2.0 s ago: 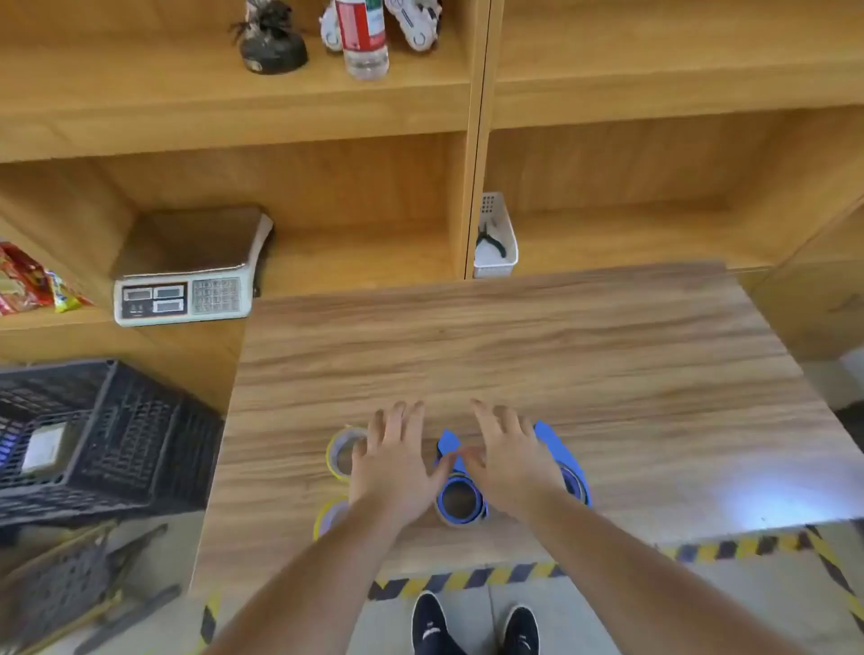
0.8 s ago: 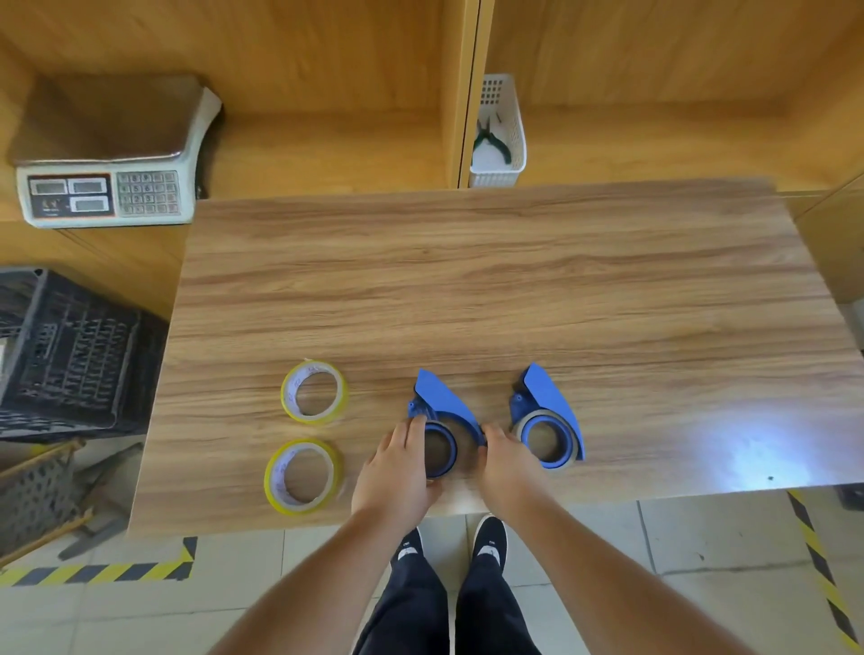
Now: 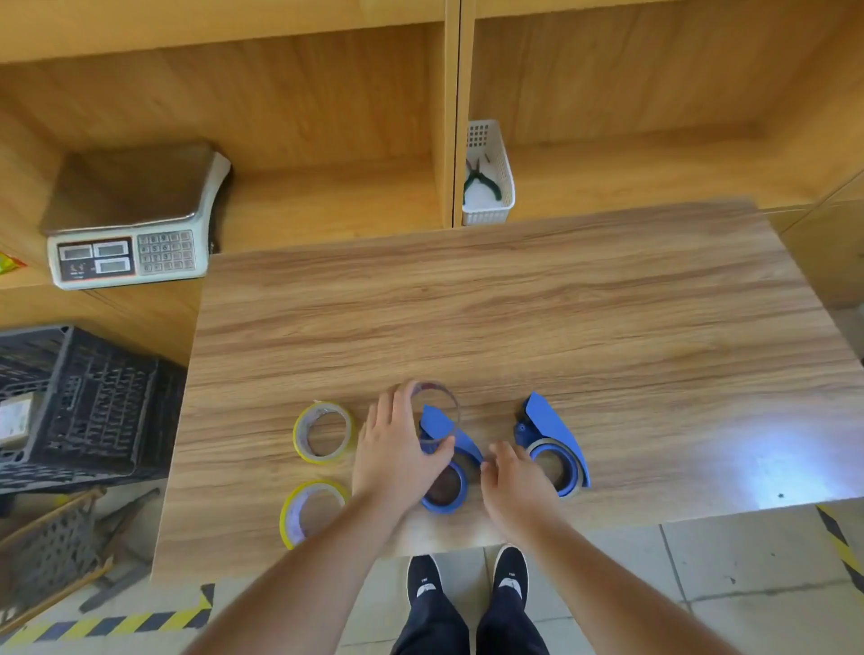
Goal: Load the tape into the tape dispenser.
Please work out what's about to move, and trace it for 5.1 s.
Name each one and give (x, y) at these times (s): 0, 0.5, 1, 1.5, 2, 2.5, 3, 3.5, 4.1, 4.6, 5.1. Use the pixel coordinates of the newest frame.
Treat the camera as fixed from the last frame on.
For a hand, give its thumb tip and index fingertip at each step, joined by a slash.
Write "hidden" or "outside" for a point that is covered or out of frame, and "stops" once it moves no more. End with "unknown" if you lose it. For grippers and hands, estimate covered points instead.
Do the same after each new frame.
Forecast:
empty tape core with red print: (433, 412) (428, 345) (426, 353) stops
thin clear tape roll with white core: (551, 467) (552, 466) (553, 465) (554, 464) (551, 467) (549, 467) (553, 469) (563, 433) (541, 339) (528, 343) (524, 345)
left hand: (451, 437)/(415, 382) (444, 364)/(410, 313) (448, 366)/(411, 328) (557, 486)/(537, 413) (575, 508)/(552, 448) (563, 498)/(555, 444) (567, 496)/(557, 435) (577, 460)/(560, 396) (555, 359)/(534, 301) (540, 363)/(523, 304) (508, 376)/(485, 311)
right hand: (489, 459)/(491, 456) (503, 437)/(509, 415) (524, 434)/(533, 406) (575, 464)/(590, 418) (590, 477)/(588, 463) (601, 468)/(598, 465) (606, 465)/(602, 460) (609, 457)/(607, 440) (588, 433)/(599, 398) (581, 454)/(596, 417) (530, 449)/(538, 415)

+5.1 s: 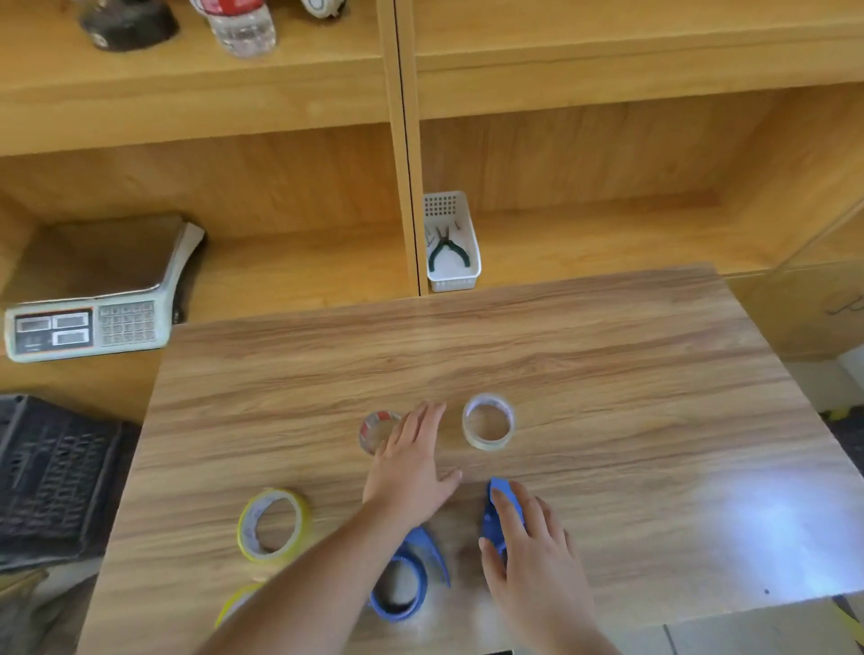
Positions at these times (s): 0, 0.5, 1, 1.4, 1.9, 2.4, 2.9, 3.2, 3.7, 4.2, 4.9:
yellow tape roll: (274, 525) (274, 525) (281, 518) (293, 511) (382, 586) (397, 589) (402, 582) (399, 588) stops
yellow tape roll: (239, 606) (239, 606) (239, 606) (239, 606) (239, 606) (239, 606) (239, 606) (239, 606) (239, 606) (255, 629) (338, 568)
left hand: (463, 465)/(439, 395) (334, 539)/(290, 470) (301, 547)/(234, 492) (312, 541)/(256, 488) (402, 629)/(344, 555) (431, 618)/(360, 568) (438, 603)/(368, 567) (430, 609)/(356, 562) outside/(200, 623) outside/(207, 603) (373, 600)/(296, 538)
right hand: (484, 553)/(496, 508) (397, 572)/(411, 515) (392, 584)/(409, 529) (411, 575)/(422, 526) (433, 567)/(438, 523) (446, 575)/(447, 528) (453, 574)/(453, 526) (447, 577)/(446, 531) (386, 595)/(388, 541) (373, 602)/(378, 547) (452, 575)/(459, 526)

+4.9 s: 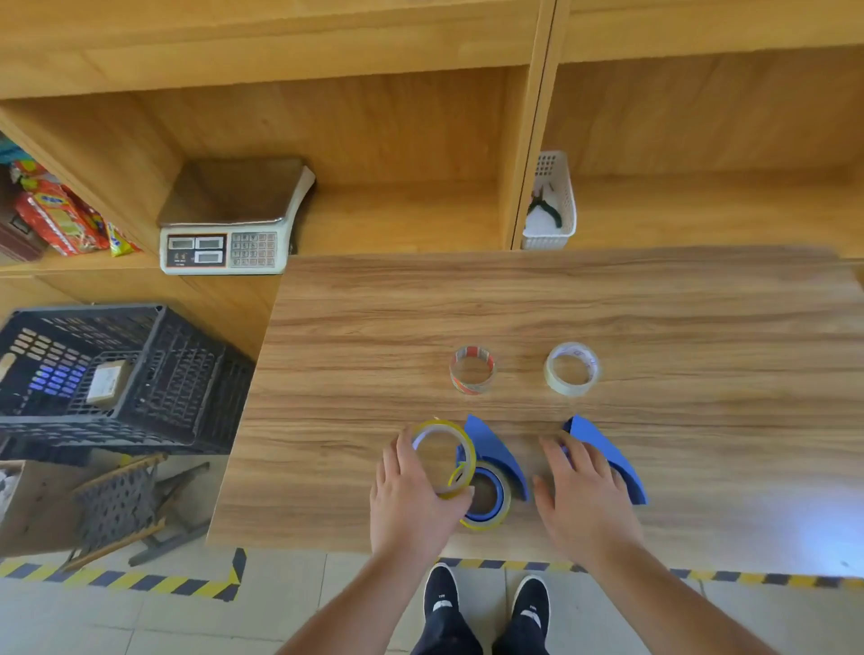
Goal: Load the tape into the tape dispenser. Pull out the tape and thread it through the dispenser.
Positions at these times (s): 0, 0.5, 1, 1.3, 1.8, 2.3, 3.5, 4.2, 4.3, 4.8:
blue tape dispenser: (489, 466) (489, 466) (489, 466) (489, 466) (489, 466) (489, 466) (482, 464) (487, 470) (488, 462) (504, 442)
yellow tape roll: (441, 458) (584, 485) (599, 494) (593, 493) (583, 496) (584, 503) stops
left hand: (471, 486)/(408, 429) (626, 522)/(551, 448) (648, 525)/(573, 464) (639, 520)/(567, 462) (633, 522)/(558, 464) (617, 558)/(563, 476) (466, 486)/(460, 476) (467, 488)/(459, 471) (470, 481)/(462, 467) (446, 451)/(454, 451)
right hand: (540, 481)/(548, 445) (646, 487)/(657, 451) (674, 492)/(677, 451) (673, 494)/(676, 456) (653, 495)/(649, 467) (614, 486)/(620, 451) (491, 474)/(512, 441) (487, 492)/(493, 457) (489, 485)/(498, 448) (513, 500)/(508, 464)

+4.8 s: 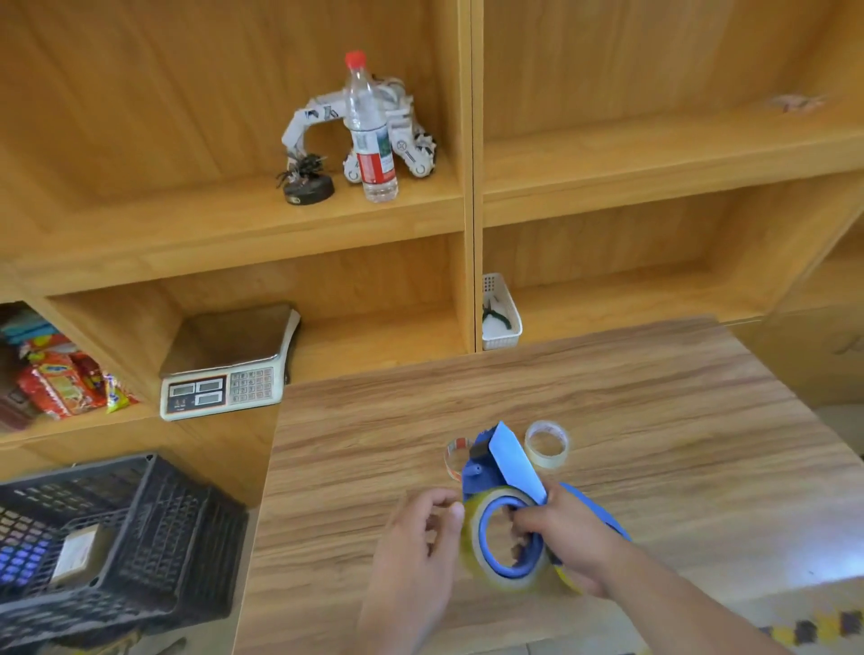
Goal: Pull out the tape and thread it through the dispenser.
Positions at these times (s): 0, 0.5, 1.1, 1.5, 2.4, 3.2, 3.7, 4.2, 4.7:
blue tape dispenser: (502, 497) (492, 550) (500, 568) (497, 585) (511, 511) (508, 521) (482, 543) (466, 566) (461, 530)
yellow tape roll: (504, 537) (503, 617) (525, 632) (540, 632) (539, 574) (535, 590) (516, 615) (509, 645) (481, 592)
left hand: (462, 506)/(468, 503) (461, 568)/(466, 566) (471, 554)/(469, 564) (514, 516)/(509, 520) (503, 450)/(497, 456) (444, 418)/(444, 427) (463, 451)/(460, 460) (461, 513)/(470, 524) (401, 433)/(417, 447)
right hand: (518, 537)/(509, 511) (513, 606)/(498, 589) (530, 624)/(510, 618) (534, 627)/(516, 622) (540, 572)/(507, 552) (540, 585)/(515, 575) (517, 593)/(501, 587) (505, 609)/(490, 603) (485, 580)/(455, 561)

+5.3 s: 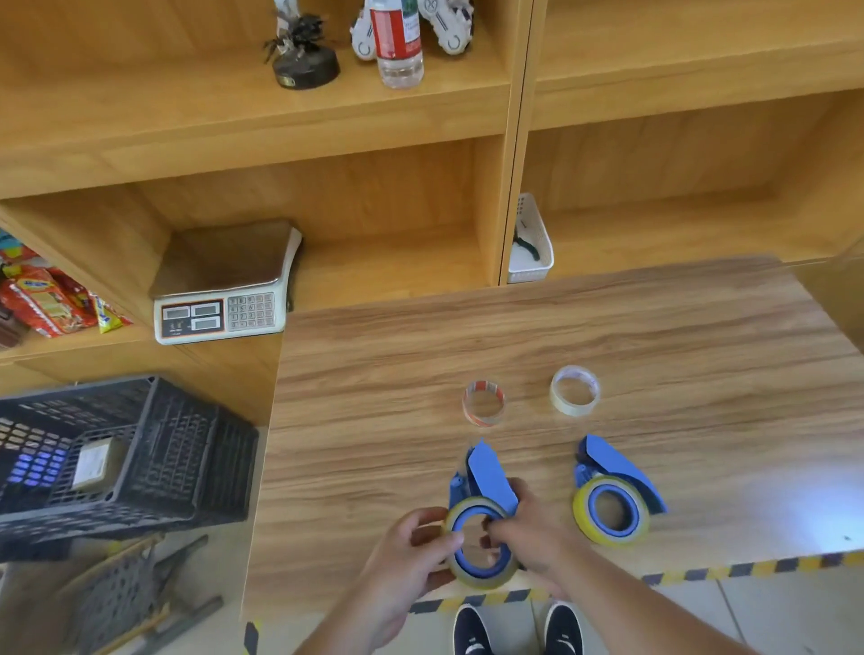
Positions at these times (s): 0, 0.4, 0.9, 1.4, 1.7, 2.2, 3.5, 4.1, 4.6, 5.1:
blue tape dispenser: (482, 504) (469, 507) (461, 513) stops
blue tape dispenser: (614, 486) (614, 486) (614, 486) (614, 486) (614, 486) (613, 481) (632, 425) (639, 467) (657, 525) (644, 553)
yellow tape roll: (481, 544) (466, 538) (458, 540) stops
yellow tape roll: (610, 511) (610, 511) (610, 511) (610, 511) (610, 511) (606, 515) (605, 458) (619, 506) (633, 563) (630, 584)
left hand: (469, 545)/(456, 523) (452, 534)/(445, 523) (442, 526)/(434, 519) (434, 504)/(416, 488) (530, 505)/(526, 489) (608, 498)/(582, 490) (593, 448)/(575, 436) (606, 477)/(617, 459) (630, 527)/(619, 526) (640, 532)/(617, 537)
right hand: (490, 539)/(486, 496) (476, 529)/(475, 499) (467, 525)/(471, 496) (474, 517)/(489, 477) (573, 495)/(576, 457) (620, 495)/(629, 459) (633, 461)/(623, 426) (665, 521)/(634, 493) (679, 574)/(665, 570) (678, 605)/(631, 582)

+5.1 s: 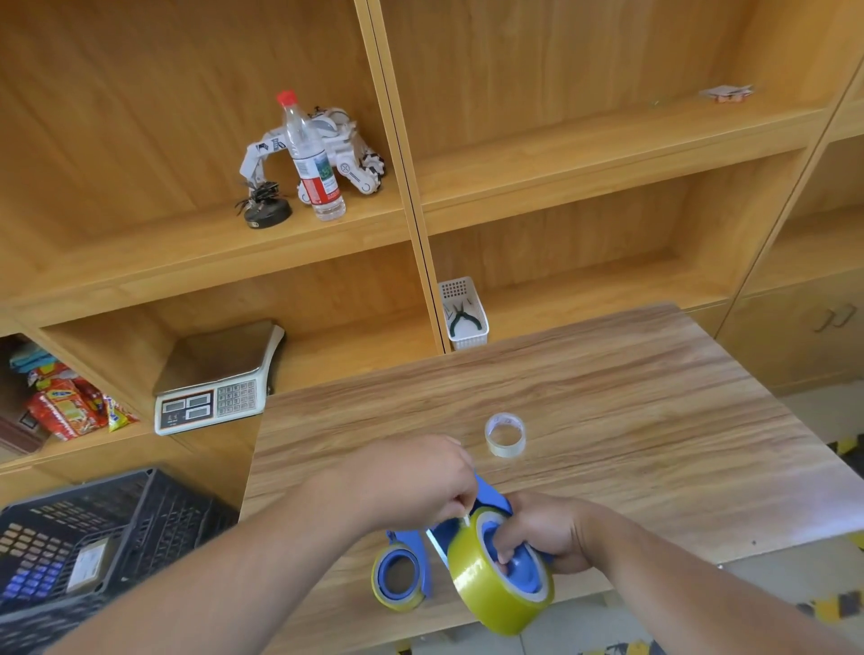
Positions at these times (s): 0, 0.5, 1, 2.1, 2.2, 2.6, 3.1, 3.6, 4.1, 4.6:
blue tape dispenser: (486, 529) (486, 512) (478, 499) (467, 540) (464, 544) (478, 543) (531, 526) (531, 536) stops
yellow tape roll: (501, 571) (503, 552) (494, 548) (495, 590) (494, 591) (499, 592) (532, 559) stops
left hand: (459, 501)/(450, 510) (464, 462)/(460, 467) (429, 441)/(424, 445) (439, 475)/(446, 487) (448, 490)/(453, 498) (457, 479)/(465, 486) (474, 505)/(474, 513) (510, 551)/(499, 548) stops
right hand: (506, 564)/(483, 558) (503, 548)/(489, 544) (502, 542)/(479, 536) (496, 559)/(464, 547) (496, 557)/(462, 536) (498, 561)/(473, 547) (538, 549)/(531, 530) (539, 544)/(539, 517) (536, 540)/(540, 519) (533, 538)/(543, 509)

